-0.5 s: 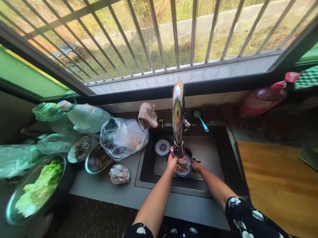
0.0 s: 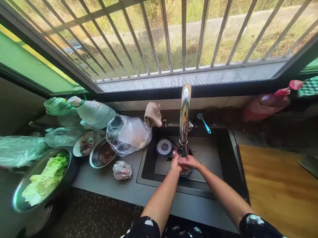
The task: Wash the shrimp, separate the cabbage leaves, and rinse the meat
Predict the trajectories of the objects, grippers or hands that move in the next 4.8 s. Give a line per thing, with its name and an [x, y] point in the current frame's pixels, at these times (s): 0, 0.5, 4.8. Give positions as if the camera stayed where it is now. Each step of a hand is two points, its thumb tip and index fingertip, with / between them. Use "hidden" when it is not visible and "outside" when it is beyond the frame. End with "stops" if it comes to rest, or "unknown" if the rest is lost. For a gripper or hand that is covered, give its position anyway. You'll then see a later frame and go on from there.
blue-and-white patterned plate: [185, 169] [185, 169] [181, 161]
raw meat pieces: [182, 161] [178, 156] [175, 149]
right hand: [181, 162]/[180, 157] [178, 158]/[180, 155] [186, 166]/[186, 161]

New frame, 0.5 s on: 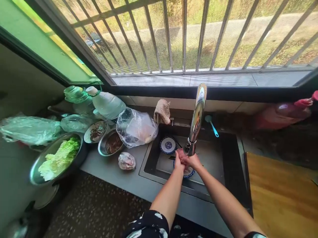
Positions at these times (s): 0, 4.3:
blue-and-white patterned plate: [185, 169] [185, 161]
raw meat pieces: [182, 156] [181, 148]
left hand: [178, 150]/[184, 153] [184, 147]/[180, 144]
right hand: [182, 158]/[183, 155] [189, 167]/[189, 162]

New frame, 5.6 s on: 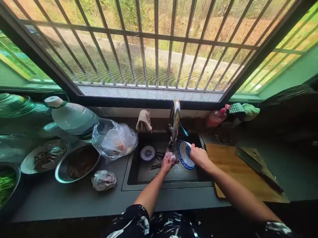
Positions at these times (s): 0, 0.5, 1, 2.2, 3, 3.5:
blue-and-white patterned plate: [186, 155] [175, 158] [170, 156] [184, 156] [184, 165] [225, 166]
raw meat pieces: hidden [159, 163] [152, 161] [151, 157] [194, 165] [226, 162]
right hand: [194, 151]/[193, 148] [185, 159]/[182, 157] [180, 160]/[178, 156] [189, 159]/[189, 156] [193, 170]/[191, 166] [236, 174]/[231, 172]

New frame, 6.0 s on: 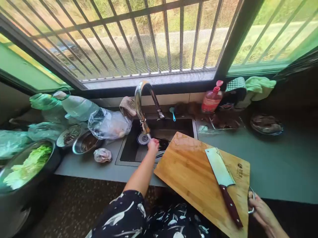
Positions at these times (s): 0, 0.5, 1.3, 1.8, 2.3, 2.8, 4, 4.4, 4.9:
wooden cutting board: [206, 180] [176, 171] [167, 158] [159, 151] stops
cleaver with dark red handle: [222, 177] [192, 174] [152, 146] [161, 145] [158, 148] [161, 148] [166, 149] [160, 158] [175, 139]
left hand: [158, 138]/[160, 137] [182, 191]/[180, 179] [152, 140]/[152, 141] [150, 153]/[152, 149] [154, 142]/[158, 141] [148, 132]/[148, 129] [154, 131]/[155, 133] [158, 135]/[158, 140] unknown
right hand: [246, 200]/[252, 199] [190, 211]/[196, 211] [160, 177]/[165, 177] [151, 150]/[152, 154] unknown

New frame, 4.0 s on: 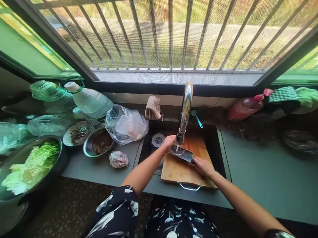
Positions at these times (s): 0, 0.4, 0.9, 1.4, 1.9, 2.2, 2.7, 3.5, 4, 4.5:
cleaver with dark red handle: [183, 155] [178, 165] [192, 144] [196, 151] [186, 162] [191, 162] [206, 162] [177, 166] [181, 149] [193, 142]
chrome faucet spray head: [179, 138] [180, 138] [181, 137] [183, 137] [198, 145] [202, 149] [206, 153] [194, 150] [182, 137] [184, 135]
left hand: [181, 138]/[181, 139] [186, 143]/[185, 149] unknown
right hand: [197, 164]/[194, 163] [190, 173]/[185, 168] [197, 153]/[198, 151] [201, 161]/[203, 162] [193, 174]/[194, 172] [194, 172]/[196, 171] [210, 174]/[211, 175] [185, 178]/[186, 174] [185, 159]/[187, 159] [194, 149]/[196, 149]

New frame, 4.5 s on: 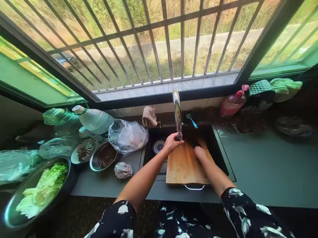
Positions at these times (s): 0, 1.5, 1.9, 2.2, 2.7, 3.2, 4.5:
cleaver with dark red handle: [193, 143] [199, 152] [205, 153] [206, 154] [206, 154] [209, 155] [206, 155]
left hand: [184, 142]/[182, 136] [190, 165]/[190, 158] [186, 144]/[186, 151] [189, 162]/[192, 167] [182, 145]/[184, 152] [182, 165]/[183, 160] [184, 146]/[185, 150]
right hand: [194, 149]/[195, 149] [208, 166]/[206, 161] [213, 168]/[212, 163] [214, 171]/[213, 166] [215, 171]/[214, 167] [217, 172]/[216, 167] [214, 172]/[213, 167]

